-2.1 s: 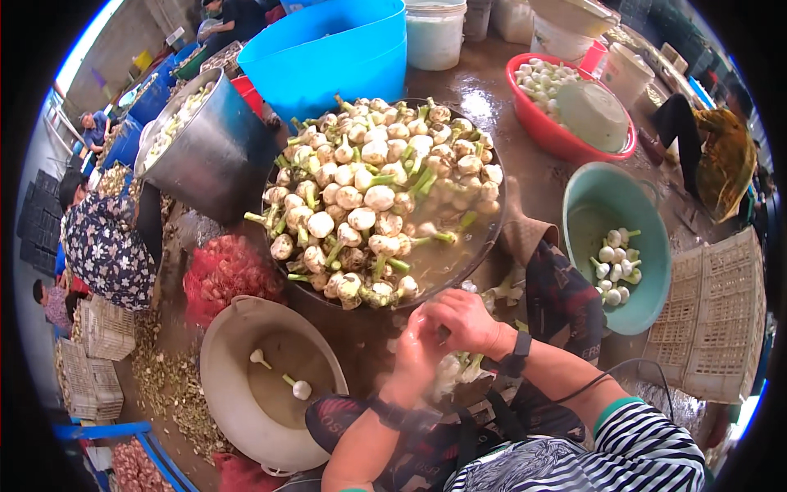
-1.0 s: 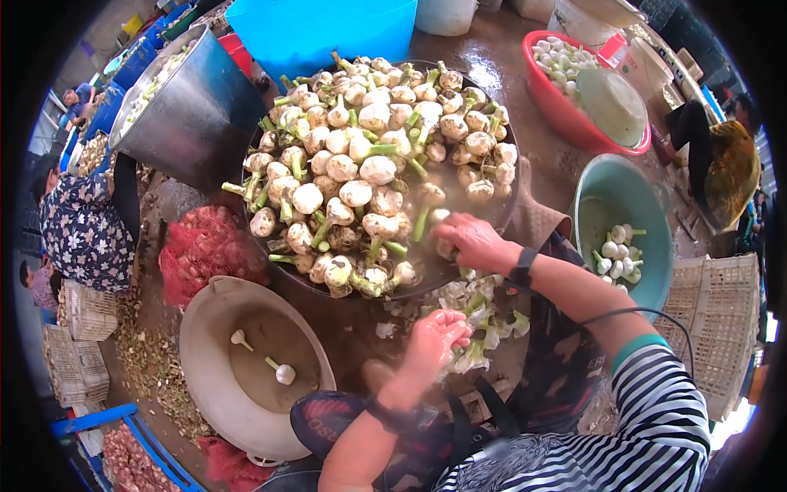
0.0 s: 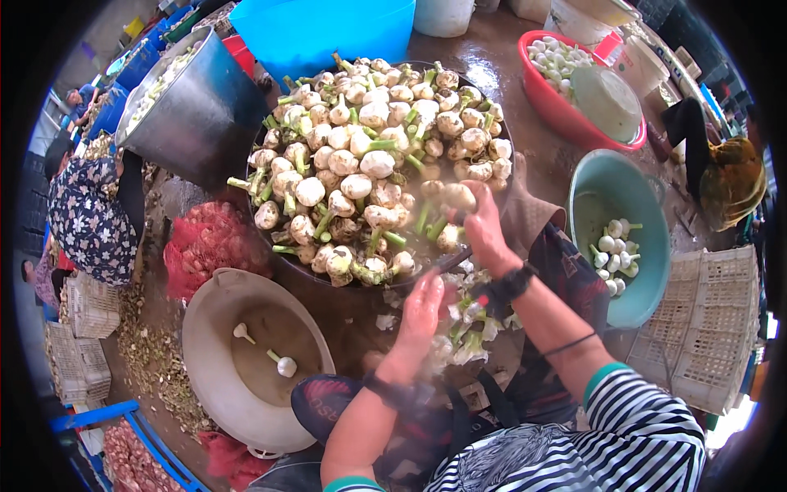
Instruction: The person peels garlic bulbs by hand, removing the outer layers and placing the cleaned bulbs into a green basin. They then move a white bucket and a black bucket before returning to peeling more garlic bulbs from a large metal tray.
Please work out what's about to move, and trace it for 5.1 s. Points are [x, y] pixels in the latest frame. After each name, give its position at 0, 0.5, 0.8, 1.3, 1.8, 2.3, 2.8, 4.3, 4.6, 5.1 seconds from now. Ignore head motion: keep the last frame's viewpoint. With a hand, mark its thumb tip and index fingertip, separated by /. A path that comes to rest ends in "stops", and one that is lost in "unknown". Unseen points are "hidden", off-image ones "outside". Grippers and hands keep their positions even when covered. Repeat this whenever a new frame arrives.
garlic bulb with green stalk: [459, 197] [431, 293] [431, 297] [420, 304] [432, 261] [442, 221] [439, 294] [479, 261] [469, 284] [463, 310]
left hand: [442, 281]/[446, 275] [408, 280]/[402, 261] [403, 291]/[394, 273] [412, 298]/[408, 287] [442, 311]/[436, 307] [447, 284]/[456, 286] [416, 282]/[414, 267] [402, 290]/[399, 283] [454, 294]/[442, 275] [443, 297]/[443, 296]
right hand: [448, 205]/[455, 182] [425, 308]/[421, 263] [424, 315]/[429, 262] [431, 286]/[421, 274] [449, 260]/[434, 243] [447, 238]/[439, 205] [439, 311]/[436, 261] [485, 235]/[469, 232] [466, 260]/[454, 263] [459, 275]/[447, 277]

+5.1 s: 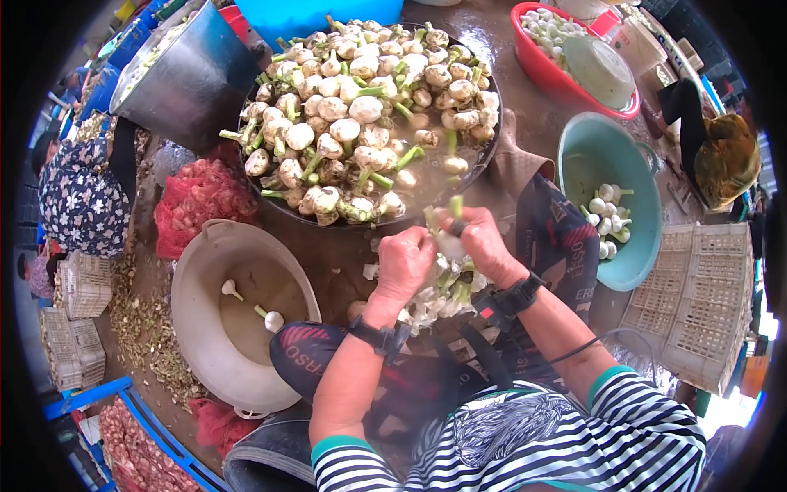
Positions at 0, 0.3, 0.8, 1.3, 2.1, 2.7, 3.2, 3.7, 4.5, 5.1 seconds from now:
garlic bulb with green stalk: [450, 240] [478, 220] [597, 160] [605, 164] hidden hidden hidden hidden hidden hidden
garlic bulb with thick green stalk: hidden hidden hidden hidden [421, 233] [430, 239] [422, 229] [458, 214] [439, 239] [478, 211]
left hand: [430, 234]/[430, 234] [428, 253]/[420, 256] [446, 259]/[433, 263] [444, 252]/[436, 233] [400, 221]/[400, 211] [400, 235]/[399, 216] [398, 238]/[393, 217] [430, 235]/[425, 220] [421, 224]/[424, 245] [427, 239]/[424, 252]
right hand: [446, 209]/[434, 213] [498, 175]/[460, 182] [588, 135]/[589, 131] [439, 171]/[440, 160] [419, 255]/[425, 201] [427, 253]/[425, 210] [430, 228]/[432, 205] [453, 209]/[447, 197] [435, 223]/[426, 221] [512, 169]/[475, 178]

